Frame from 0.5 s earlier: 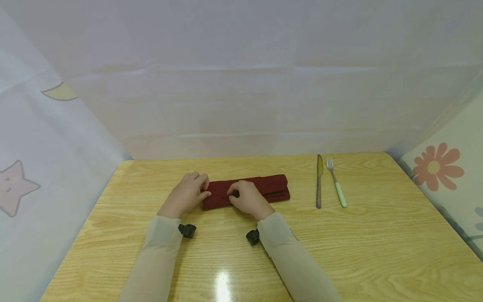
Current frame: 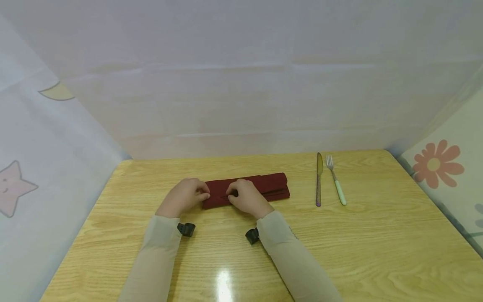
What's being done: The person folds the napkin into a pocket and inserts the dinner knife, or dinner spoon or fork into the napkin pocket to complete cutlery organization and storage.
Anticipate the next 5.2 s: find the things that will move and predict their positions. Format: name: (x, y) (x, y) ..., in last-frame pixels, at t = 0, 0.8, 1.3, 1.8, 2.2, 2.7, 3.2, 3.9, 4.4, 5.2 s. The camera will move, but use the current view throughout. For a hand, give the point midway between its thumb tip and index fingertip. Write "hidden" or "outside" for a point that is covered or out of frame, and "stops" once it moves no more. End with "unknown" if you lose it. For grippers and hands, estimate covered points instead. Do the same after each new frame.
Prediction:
dark red cloth napkin: (245, 191) (242, 191) (242, 190) (240, 191) (240, 189) (241, 185) (244, 188) (240, 200) stops
left hand: (203, 196) (205, 203) (204, 203) (203, 204) (202, 199) (202, 188) (202, 179) (195, 187) (198, 188) (207, 195)
right hand: (221, 197) (251, 186) (259, 194) (263, 198) (263, 193) (266, 187) (269, 171) (264, 183) (265, 174) (258, 188)

